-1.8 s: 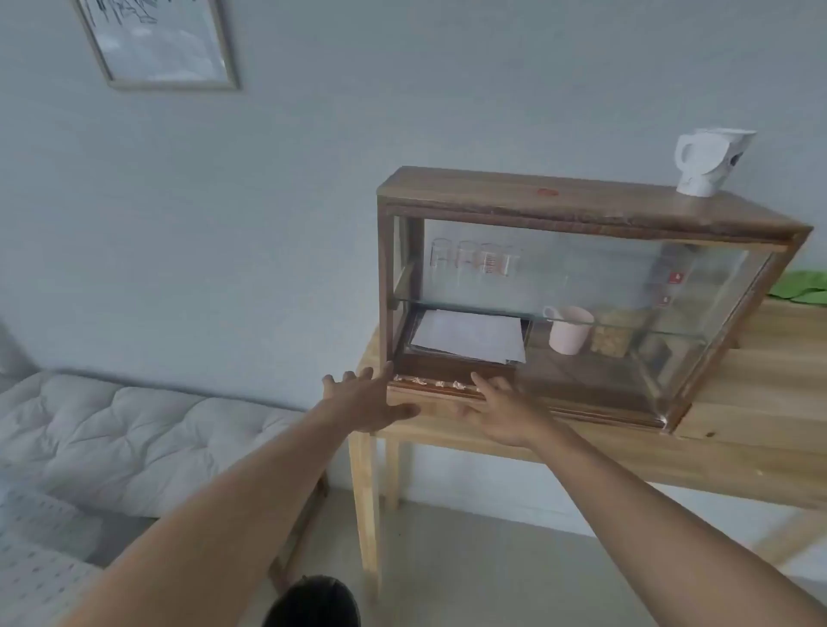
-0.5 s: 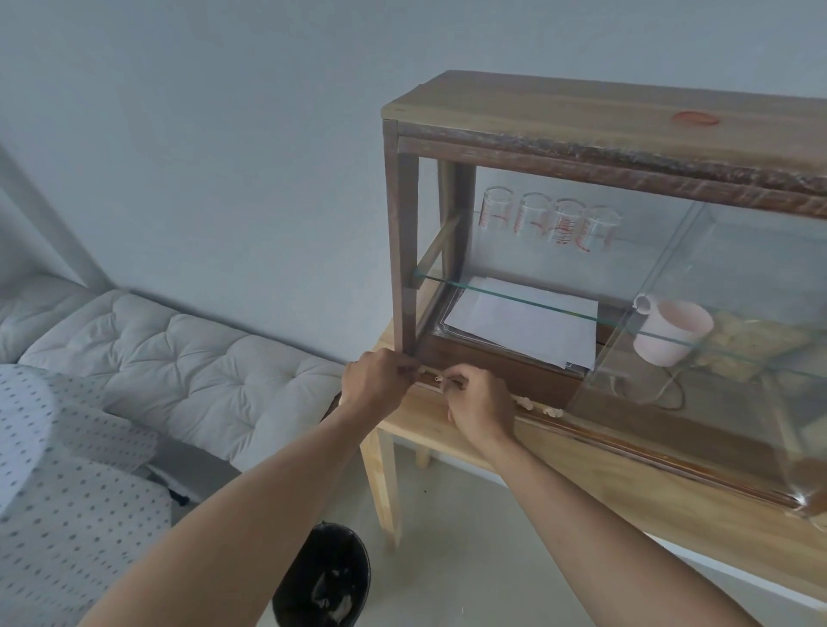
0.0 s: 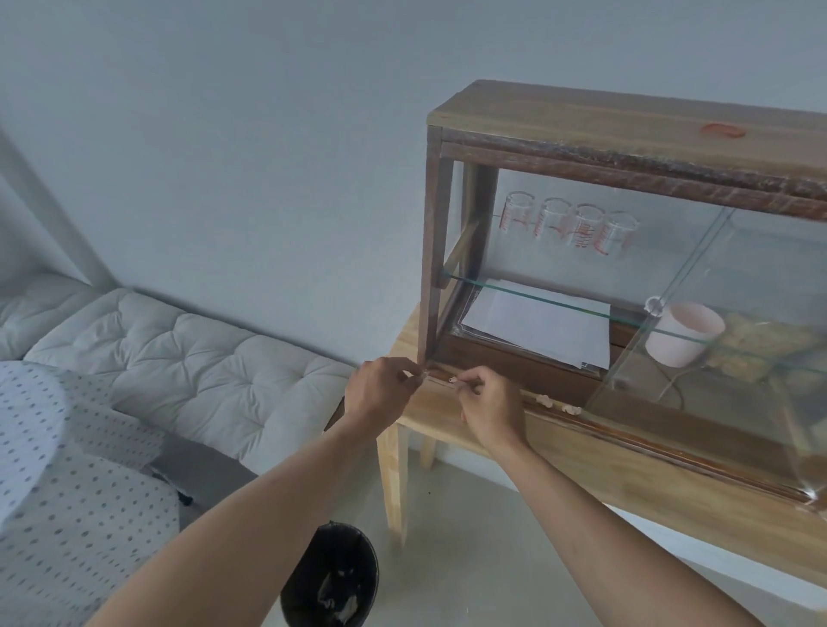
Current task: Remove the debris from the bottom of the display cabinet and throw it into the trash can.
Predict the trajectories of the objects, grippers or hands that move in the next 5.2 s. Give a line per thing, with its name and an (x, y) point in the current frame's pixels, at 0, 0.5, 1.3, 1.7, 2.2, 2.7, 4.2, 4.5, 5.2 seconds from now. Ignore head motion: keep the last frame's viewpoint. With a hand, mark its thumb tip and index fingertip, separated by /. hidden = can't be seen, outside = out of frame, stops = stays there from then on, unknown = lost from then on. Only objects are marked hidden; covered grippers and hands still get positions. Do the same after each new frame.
small crumpled paper scrap: (423, 374) (340, 411) (272, 529) (276, 551) hidden hidden hidden hidden hidden
small crumpled paper scrap: (454, 379) (367, 417) (307, 517) (309, 534) hidden hidden hidden hidden hidden
small crumpled paper scrap: (475, 385) (475, 385) (475, 385) (475, 385) (475, 385) (475, 385) (487, 385) (486, 384) (391, 394)
small crumpled paper scrap: (494, 393) (494, 393) (494, 393) (494, 393) (494, 393) (494, 393) (508, 389) (508, 393) (429, 404)
left hand: (419, 373)/(420, 372) (337, 410)/(337, 413) (268, 529)/(272, 530) (264, 543)/(269, 532) (265, 524)/(264, 511) (304, 425)/(300, 400) (491, 383)/(491, 374) (488, 381)/(486, 380) (397, 393)/(397, 394)
right hand: (457, 382)/(458, 386) (371, 418)/(375, 427) (314, 515)/(318, 521) (315, 528)/(318, 526) (333, 510)/(336, 506) (361, 435)/(365, 425) (512, 391)/(509, 390) (511, 395)/(511, 399) (433, 403)/(437, 412)

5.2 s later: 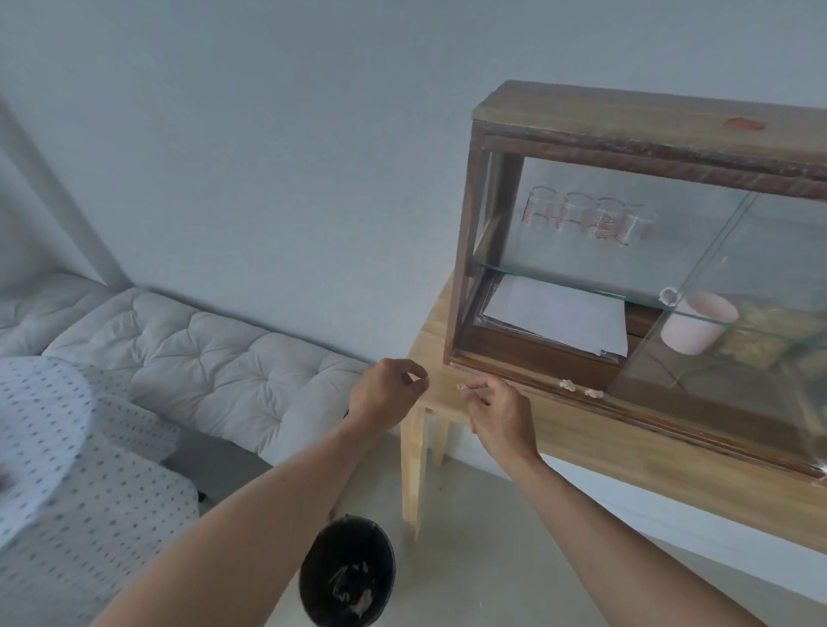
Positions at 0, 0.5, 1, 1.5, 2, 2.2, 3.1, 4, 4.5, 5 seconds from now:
small crumpled paper scrap: (421, 379) (347, 410) (314, 477) (302, 534) hidden hidden hidden hidden hidden hidden
small crumpled paper scrap: (460, 387) (380, 408) (341, 476) (329, 516) hidden hidden hidden hidden hidden hidden
small crumpled paper scrap: (567, 385) (567, 385) (567, 385) (567, 385) (567, 385) (567, 385) (567, 385) (567, 385) (570, 385) (494, 383)
small crumpled paper scrap: (593, 393) (593, 393) (593, 393) (593, 393) (593, 393) (593, 393) (593, 393) (593, 393) (587, 392) (527, 394)
left hand: (427, 377)/(426, 379) (346, 412)/(346, 411) (310, 478)/(311, 477) (296, 523)/(298, 515) (288, 511)/(288, 497) (304, 476)/(305, 460) (473, 385)/(473, 369) (565, 389)/(568, 377) (568, 386)/(566, 381) (496, 383)/(495, 383)
right hand: (462, 387)/(466, 395) (383, 406)/(387, 416) (342, 472)/(347, 478) (333, 513)/(337, 509) (350, 497)/(353, 491) (365, 470)/(368, 464) (518, 396)/(519, 390) (590, 399)/(589, 384) (591, 394)/(587, 393) (529, 394)/(528, 398)

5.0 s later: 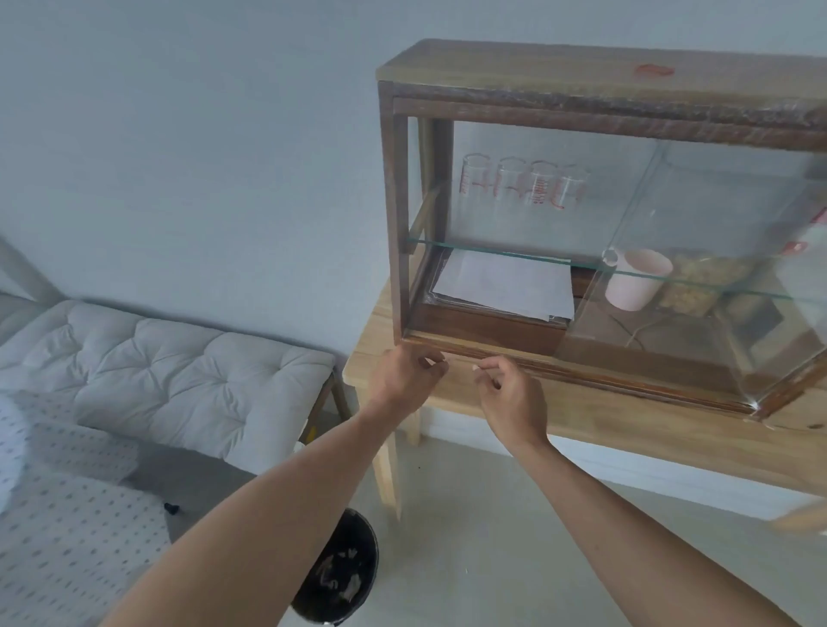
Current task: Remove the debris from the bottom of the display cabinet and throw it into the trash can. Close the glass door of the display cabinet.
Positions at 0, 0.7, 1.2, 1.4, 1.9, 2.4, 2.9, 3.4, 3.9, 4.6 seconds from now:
small crumpled paper scrap: (443, 361) (298, 436) (284, 509) (283, 528) hidden hidden hidden hidden hidden hidden
small crumpled paper scrap: (476, 367) (327, 426) (311, 495) (310, 518) hidden hidden hidden hidden hidden hidden
left hand: (444, 360)/(444, 360) (292, 438)/(295, 437) (276, 513)/(281, 510) (274, 529)/(279, 526) (263, 533)/(264, 523) (280, 491)/(280, 484) (334, 388)/(331, 373) (411, 362)/(407, 345) (403, 348)/(371, 293) (417, 347)/(383, 272)
right hand: (477, 367)/(477, 371) (329, 423)/(332, 428) (312, 493)/(316, 496) (310, 516)/(314, 519) (320, 513)/(323, 506) (350, 467)/(355, 458) (423, 388)/(426, 376) (511, 383)/(507, 375) (562, 371)/(565, 358) (602, 346)/(655, 285)

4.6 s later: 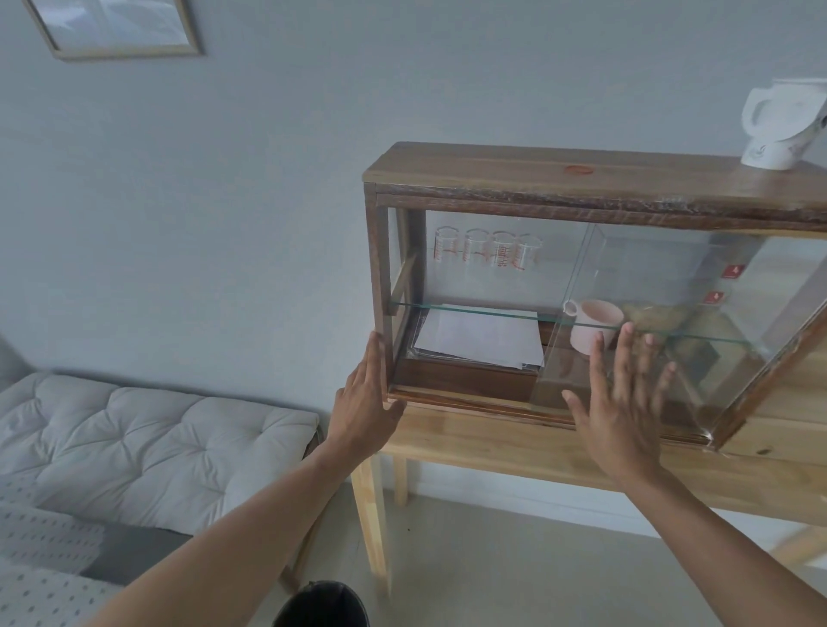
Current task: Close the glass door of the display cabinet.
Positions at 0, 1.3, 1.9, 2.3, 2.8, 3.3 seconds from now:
sliding glass cabinet door: (663, 335) (545, 324) (508, 316) (491, 313) (480, 312) (481, 310)
left hand: (406, 400)/(373, 333) (394, 402)/(370, 330) (393, 399)/(369, 327) (392, 400)/(368, 328) (388, 408)/(368, 332) (416, 407)/(393, 330)
right hand: (573, 390)/(609, 334) (461, 374)/(480, 320) (438, 374)/(446, 316) (427, 371)/(428, 315) (420, 372)/(419, 315) (464, 390)/(467, 339)

